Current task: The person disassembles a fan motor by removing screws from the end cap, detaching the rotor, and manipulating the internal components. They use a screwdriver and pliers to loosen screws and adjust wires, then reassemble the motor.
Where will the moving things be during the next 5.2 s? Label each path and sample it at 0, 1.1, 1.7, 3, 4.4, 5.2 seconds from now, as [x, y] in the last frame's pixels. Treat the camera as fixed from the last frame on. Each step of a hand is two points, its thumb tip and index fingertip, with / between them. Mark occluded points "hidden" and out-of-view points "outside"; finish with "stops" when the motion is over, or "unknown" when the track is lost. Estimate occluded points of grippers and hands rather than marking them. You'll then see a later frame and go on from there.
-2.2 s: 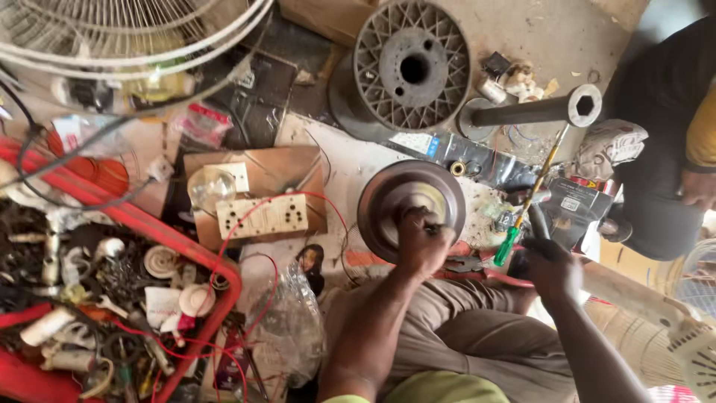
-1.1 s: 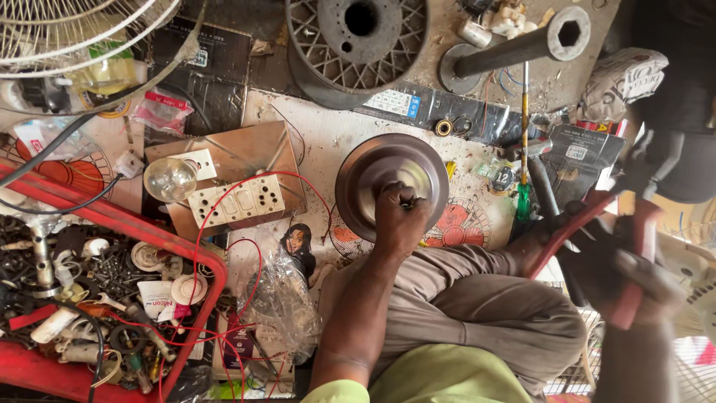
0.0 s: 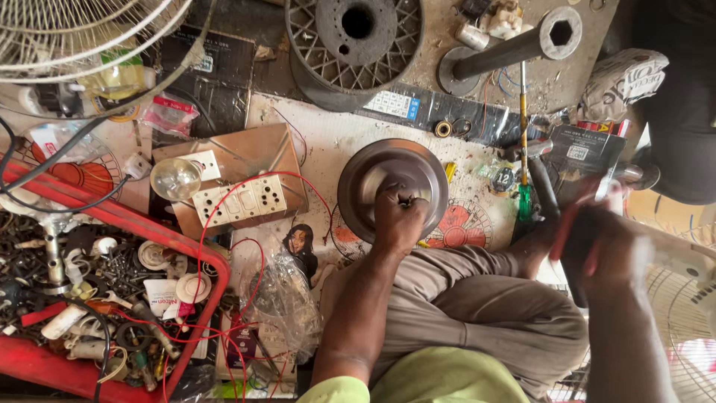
round dark brown fan motor: [393, 191] [390, 186] [393, 185] [398, 166] [382, 181] [375, 179]
red-handled pliers: [590, 213] [463, 213] [506, 214] [478, 195] [494, 230] [452, 196]
left hand: [422, 200]/[419, 209] [416, 205]/[417, 199] [422, 199]/[421, 186] [429, 176]/[425, 183] [415, 192]/[413, 196] [413, 195]/[414, 199]
right hand: [605, 210]/[589, 199] [477, 212]/[464, 210] [491, 211]/[510, 218] [457, 214]/[491, 183] [485, 246]/[497, 210] [450, 220]/[455, 189]

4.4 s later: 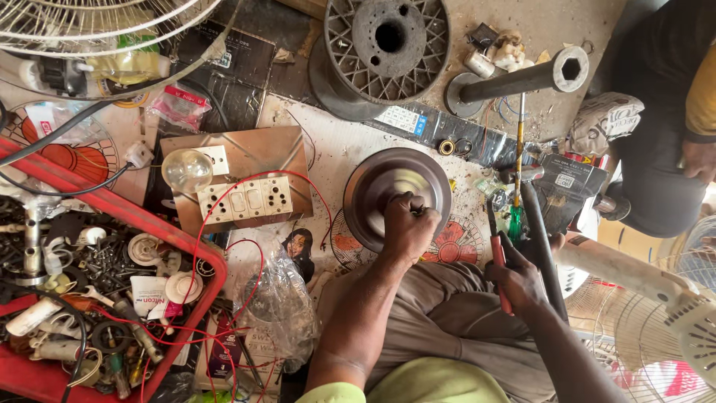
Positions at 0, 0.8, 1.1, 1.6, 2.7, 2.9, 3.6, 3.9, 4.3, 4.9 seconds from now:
round dark brown fan motor: [397, 199] [389, 197] [392, 196] [397, 197] [395, 175] stops
red-handled pliers: [499, 255] [464, 220] [497, 246] [503, 248] [503, 248] [503, 248] [503, 248] [492, 227] [514, 226] [509, 249]
left hand: [429, 213]/[427, 217] [426, 215]/[427, 220] [422, 213]/[425, 213] [428, 213]/[424, 219] [406, 195]/[402, 181] [401, 188]/[402, 177] [417, 197]/[411, 195] [404, 194]/[395, 189] [415, 185]/[416, 166] [410, 184]/[414, 164]
right hand: [487, 269]/[497, 236] [458, 243]/[462, 213] [485, 264]/[496, 223] [461, 187]/[414, 192] [421, 196]/[423, 190] [428, 201]/[424, 199] [434, 224]/[434, 215] [464, 238]/[495, 217] [499, 231]/[489, 217] [466, 230]/[447, 235]

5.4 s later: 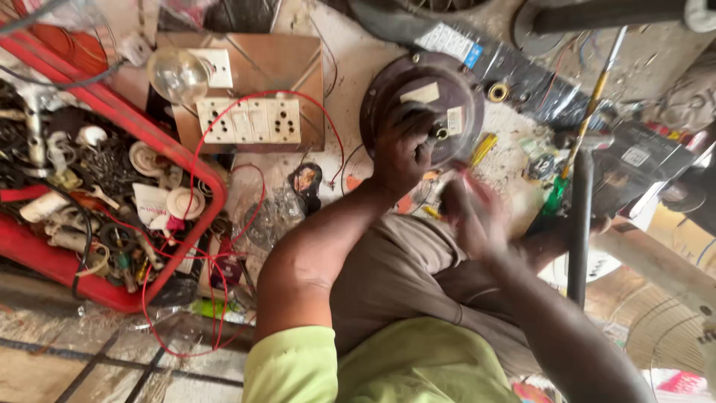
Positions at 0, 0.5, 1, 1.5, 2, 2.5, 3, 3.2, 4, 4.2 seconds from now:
round dark brown fan motor: [423, 110] [423, 117] [426, 120] [484, 181] [424, 142] [424, 142] [422, 143] [422, 144] [408, 139] [414, 139]
red-handled pliers: [475, 201] [535, 199] [525, 190] [515, 182] [507, 176] [510, 174] [516, 177] [516, 176] [545, 206] [535, 211]
left hand: [434, 130]/[445, 109] [464, 134]/[439, 105] [498, 107]/[481, 130] [534, 196]/[522, 196] [474, 169]/[463, 181] [473, 162]/[467, 175] [472, 166]/[463, 183] [468, 166]/[459, 182] [447, 157]/[441, 169] [453, 158]/[443, 170]
right hand: [475, 172]/[455, 183] [517, 192]/[524, 205] [486, 168]/[473, 161] [383, 201]/[385, 175] [489, 192]/[526, 185] [476, 196]/[500, 186] [493, 197]/[505, 191] [504, 192]/[502, 189] [572, 218]/[540, 204] [569, 229]/[527, 220]

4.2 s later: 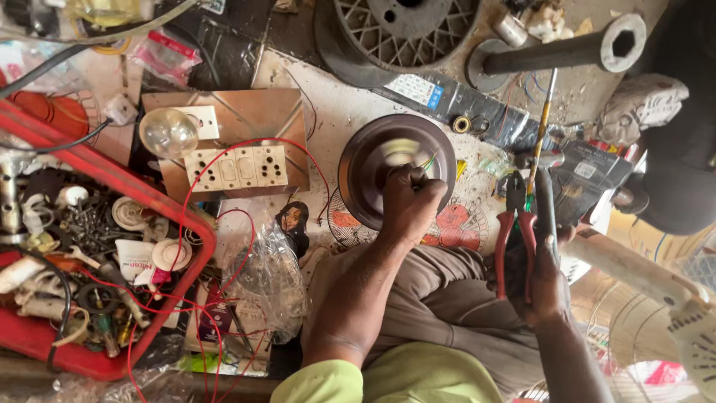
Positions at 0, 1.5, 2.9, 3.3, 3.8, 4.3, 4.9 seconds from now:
round dark brown fan motor: [397, 171] [393, 171] [389, 171] [386, 164] [398, 168] [394, 168] [389, 191]
red-handled pliers: [516, 227] [537, 220] [501, 255] stops
long green-handled screwdriver: [537, 154] [537, 154] [537, 158] [512, 165] [520, 174] [614, 229] [639, 256]
left hand: [436, 186]/[428, 198] [432, 186]/[419, 201] [428, 184]/[421, 198] [425, 175]/[420, 189] [427, 186]/[425, 169] [417, 189]/[374, 119] [411, 197]/[376, 147]
right hand: [550, 241]/[510, 237] [548, 221]/[519, 218] [510, 201]/[527, 188] [504, 198]/[522, 174] [514, 204]/[523, 199] [635, 274]/[648, 260] [634, 255]/[713, 244]

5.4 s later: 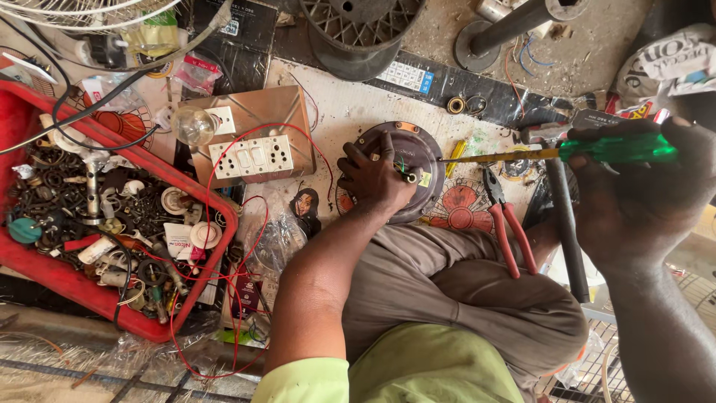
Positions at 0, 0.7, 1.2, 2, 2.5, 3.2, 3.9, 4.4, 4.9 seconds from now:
long green-handled screwdriver: [556, 153] [547, 159] [543, 151] [538, 142] [522, 139] [582, 161] [556, 148] [552, 142] [520, 146]
left hand: [416, 177]/[381, 131] [416, 174]/[380, 132] [414, 174]/[385, 137] [410, 170]/[375, 130] [409, 171]/[374, 129] [417, 176]/[352, 123] stops
right hand: [581, 173]/[652, 145] [571, 175]/[635, 156] [515, 144]/[499, 147] [501, 131]/[534, 117] [497, 155]/[512, 126] [607, 172]/[678, 136] [584, 169]/[636, 154] [581, 156]/[623, 132] [574, 133]/[567, 129]

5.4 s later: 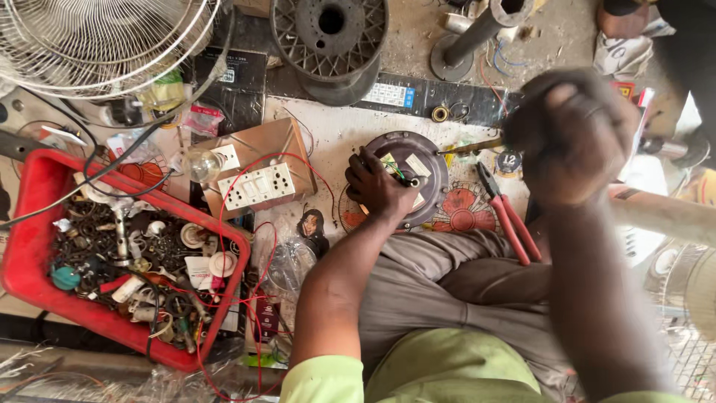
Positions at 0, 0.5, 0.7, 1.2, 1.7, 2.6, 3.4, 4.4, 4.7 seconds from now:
long green-handled screwdriver: [492, 144] [513, 126] [508, 132] [516, 127] [594, 135] [550, 137] [510, 135] [542, 145] [544, 142]
left hand: [424, 184]/[358, 148] [426, 184]/[359, 147] [425, 184]/[358, 147] [421, 196]/[382, 130] [426, 187]/[374, 141] [426, 191]/[382, 135] [418, 194]/[384, 136] [383, 158]/[367, 136] [375, 155]/[374, 144]
right hand: [562, 111]/[550, 124] [496, 140]/[506, 107] [485, 144]/[495, 128] [493, 147]/[505, 114] [609, 140]/[670, 101] [574, 140]/[624, 124] [535, 119]/[531, 121] [511, 152]/[528, 134] [506, 150]/[524, 130]

